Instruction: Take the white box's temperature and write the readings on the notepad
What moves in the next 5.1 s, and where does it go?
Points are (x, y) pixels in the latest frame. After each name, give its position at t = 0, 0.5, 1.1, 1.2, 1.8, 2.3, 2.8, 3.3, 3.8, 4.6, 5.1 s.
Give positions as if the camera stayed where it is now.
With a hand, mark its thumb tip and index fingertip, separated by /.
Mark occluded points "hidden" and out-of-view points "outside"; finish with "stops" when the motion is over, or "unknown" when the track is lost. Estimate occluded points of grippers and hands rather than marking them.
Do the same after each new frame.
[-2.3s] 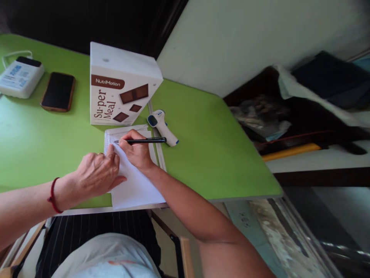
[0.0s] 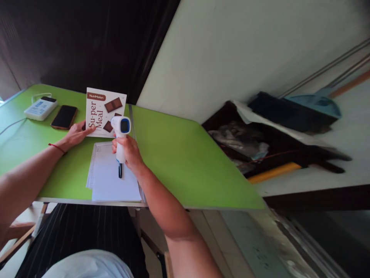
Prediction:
white and blue infrared thermometer: (121, 135) (114, 140) (112, 142) (110, 142) (110, 143) (110, 143) (110, 142) (110, 143) (110, 143) (137, 138) (137, 143)
left hand: (97, 128)/(94, 126) (96, 129)/(93, 130) (97, 134)/(95, 128) (98, 134)/(95, 128) (97, 134)/(95, 127) (97, 136)/(95, 127) (98, 136)/(95, 127) (96, 136)/(95, 126) (95, 136)/(96, 127) (88, 132)/(86, 125) (94, 149)/(86, 147)
right hand: (116, 138)/(116, 138) (109, 141)/(111, 143) (104, 142)/(106, 145) (104, 142)/(107, 146) (104, 141)/(107, 147) (103, 142)/(106, 145) (103, 142)/(106, 144) (102, 142)/(105, 144) (101, 143)/(105, 144) (134, 144)/(139, 140) (119, 155)/(119, 151)

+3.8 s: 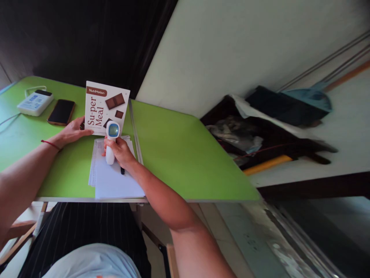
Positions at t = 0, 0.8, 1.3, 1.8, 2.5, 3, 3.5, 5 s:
white and blue infrared thermometer: (112, 139) (137, 133) (139, 138) stops
black pen: (123, 171) (123, 171) (122, 160) hidden (109, 150) (103, 151) (108, 145) (101, 147)
left hand: (95, 132)/(95, 122) (87, 128)/(84, 120) (94, 146)/(85, 144) (94, 153)/(86, 148) (95, 152)/(89, 152) (97, 152)/(85, 151) (128, 194)/(118, 191) (122, 191)/(114, 190)
right hand: (102, 139)/(106, 140) (134, 139)/(139, 135) (120, 151)/(119, 147) (125, 132)/(123, 131) (110, 143)/(111, 145) (105, 146)/(109, 149) (106, 146)/(109, 148) (104, 147)/(107, 151)

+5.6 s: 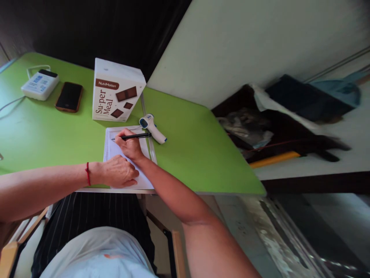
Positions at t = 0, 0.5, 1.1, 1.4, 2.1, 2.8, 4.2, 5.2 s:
white Super Meal box: (117, 92) (117, 92) (117, 92) (117, 92) (117, 92) (117, 92) (110, 88) (119, 93)
white and blue infrared thermometer: (152, 127) (152, 127) (152, 127) (152, 127) (152, 127) (152, 127) (147, 113) (125, 126)
black pen: (132, 136) (132, 137) (132, 137) (136, 136) (135, 135) (135, 135) (143, 157) (143, 157)
left hand: (132, 181)/(125, 179) (132, 181)/(124, 178) (132, 180)/(124, 178) (132, 179)/(125, 178) (132, 179)/(124, 178) (132, 178)/(124, 178) (104, 109)/(95, 94) (109, 107)/(107, 102)
right hand: (114, 136)/(119, 140) (116, 136)/(119, 140) (116, 137)/(119, 140) (118, 134)/(121, 138) (116, 136)/(121, 139) (116, 135)/(120, 139) (140, 121)/(143, 119) (116, 127)/(118, 131)

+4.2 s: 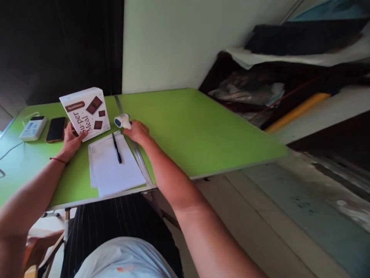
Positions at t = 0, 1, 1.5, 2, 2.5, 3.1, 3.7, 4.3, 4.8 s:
white Super Meal box: (87, 115) (91, 118) (93, 117) (93, 117) (93, 117) stops
white and blue infrared thermometer: (125, 122) (101, 142) (102, 143) (101, 143) (101, 143) (101, 144) (101, 143) (116, 132) (130, 139)
left hand: (88, 132)/(79, 123) (86, 131)/(88, 126) (88, 134)/(92, 128) (88, 134)/(92, 128) (87, 134)/(92, 128) (88, 134)/(92, 127) (92, 139)/(90, 127) (93, 139)/(88, 125) (95, 141)/(91, 127)
right hand: (123, 130)/(125, 127) (95, 145)/(101, 147) (96, 146)/(103, 148) (94, 148)/(102, 149) (96, 148)/(102, 149) (96, 148)/(102, 149) (96, 148)/(102, 149) (112, 140)/(117, 138) (131, 146)/(137, 141)

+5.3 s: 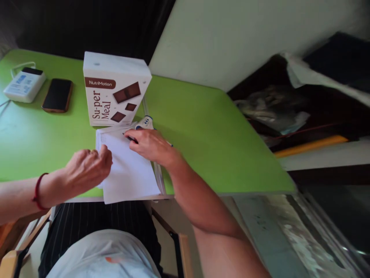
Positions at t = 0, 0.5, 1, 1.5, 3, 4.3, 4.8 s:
black pen: (132, 139) (137, 128) (135, 147) (132, 147) (134, 146) stops
left hand: (104, 160)/(103, 159) (110, 172)/(108, 160) (108, 174)/(114, 164) (109, 176)/(116, 166) (107, 171)/(108, 159) (107, 171)/(107, 161) (106, 172)/(106, 162)
right hand: (131, 141)/(121, 137) (115, 134)/(110, 134) (110, 146)/(114, 147) (108, 146)/(113, 151) (111, 144)/(116, 149) stops

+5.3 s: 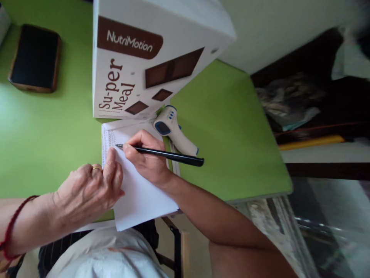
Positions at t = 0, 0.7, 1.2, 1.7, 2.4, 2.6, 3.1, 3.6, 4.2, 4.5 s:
white Super Meal box: (148, 59) (148, 59) (148, 59) (148, 59) (148, 59) (148, 59) (133, 54) (131, 42) (133, 51) (133, 53)
white and blue infrared thermometer: (174, 130) (174, 130) (174, 130) (174, 130) (177, 123) (178, 125) (189, 112) (151, 127) stops
black pen: (161, 154) (160, 153) (160, 153) (158, 157) (140, 157) stops
left hand: (112, 181)/(111, 167) (113, 182)/(112, 166) (114, 182)/(112, 165) (116, 182)/(110, 166) (112, 177)/(106, 165) (98, 152)/(86, 148) (114, 103)/(98, 66) (107, 93)/(103, 78) (109, 98)/(102, 75) (109, 100)/(104, 71)
right hand: (124, 145)/(129, 152) (123, 145)/(129, 152) (123, 145)/(130, 152) (147, 135)/(138, 138) (167, 137)/(173, 118) (172, 129)/(185, 115) (176, 126)/(174, 122) (137, 138)/(131, 132) (132, 137)/(128, 137) (133, 136)/(126, 135)

